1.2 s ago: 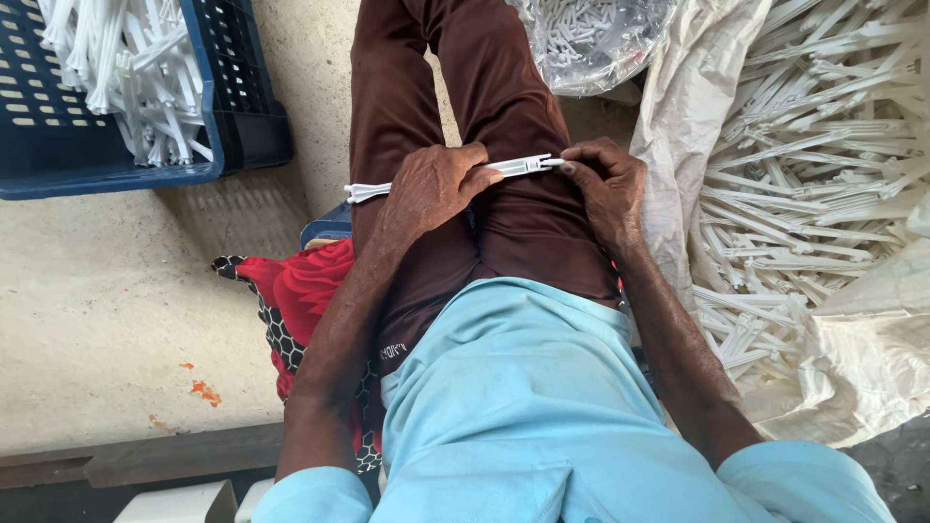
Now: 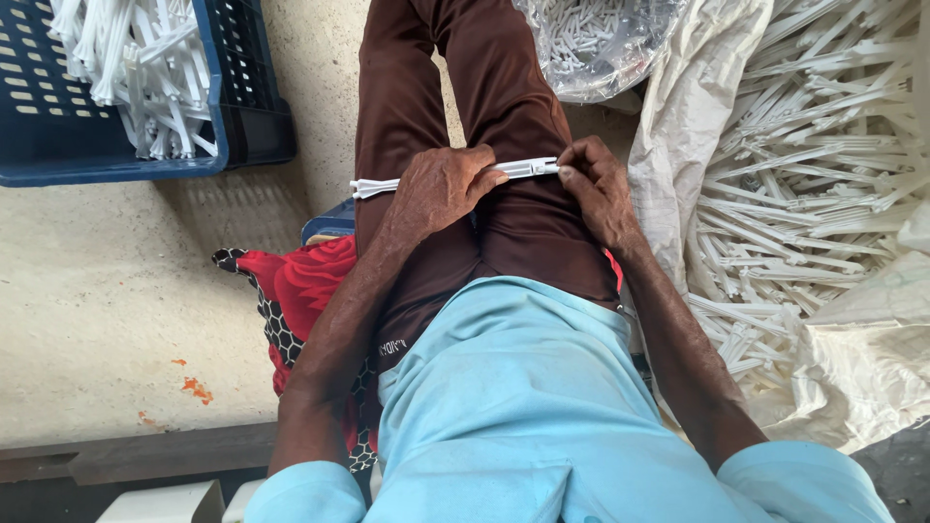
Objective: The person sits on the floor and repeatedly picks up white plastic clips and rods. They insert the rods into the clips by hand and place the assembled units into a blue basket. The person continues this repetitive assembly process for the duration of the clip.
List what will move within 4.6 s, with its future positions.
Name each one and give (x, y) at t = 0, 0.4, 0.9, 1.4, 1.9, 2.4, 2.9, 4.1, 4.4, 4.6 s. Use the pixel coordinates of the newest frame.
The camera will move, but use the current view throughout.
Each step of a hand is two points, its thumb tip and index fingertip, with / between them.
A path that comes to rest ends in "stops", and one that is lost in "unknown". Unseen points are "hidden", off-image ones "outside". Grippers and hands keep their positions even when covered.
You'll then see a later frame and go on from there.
right hand: (563, 164)/(565, 163) (556, 160)/(562, 160) (563, 170)/(566, 158) (557, 169)/(566, 168) (560, 155)/(565, 172) (558, 157)/(564, 174) (562, 161)/(572, 182) stops

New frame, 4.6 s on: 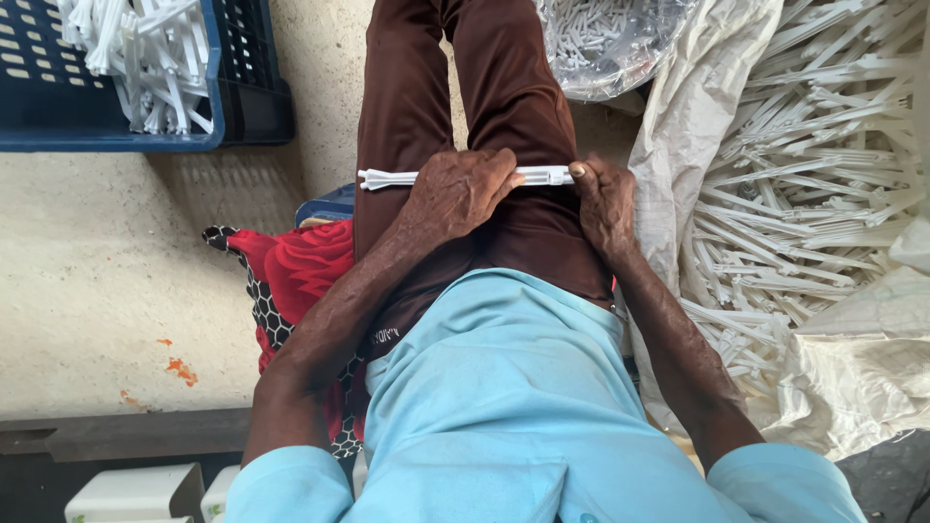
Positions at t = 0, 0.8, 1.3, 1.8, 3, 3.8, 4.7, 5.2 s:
bundle of white plastic rods: (465, 177) (468, 177) (468, 178) (466, 177) (465, 177) (466, 177) (298, 97) hidden
left hand: (525, 177)/(496, 178) (523, 178)/(496, 180) (522, 177)/(495, 178) (520, 175)/(494, 178) (520, 174)/(493, 178) (522, 175)/(496, 180) (337, 87)/(314, 95) outside
right hand: (572, 163)/(583, 186) (575, 175)/(588, 183) (577, 169)/(589, 182) (572, 163)/(583, 180) (569, 166)/(586, 172) (575, 165)/(590, 185) (623, 144)/(629, 168) (571, 95)/(578, 108)

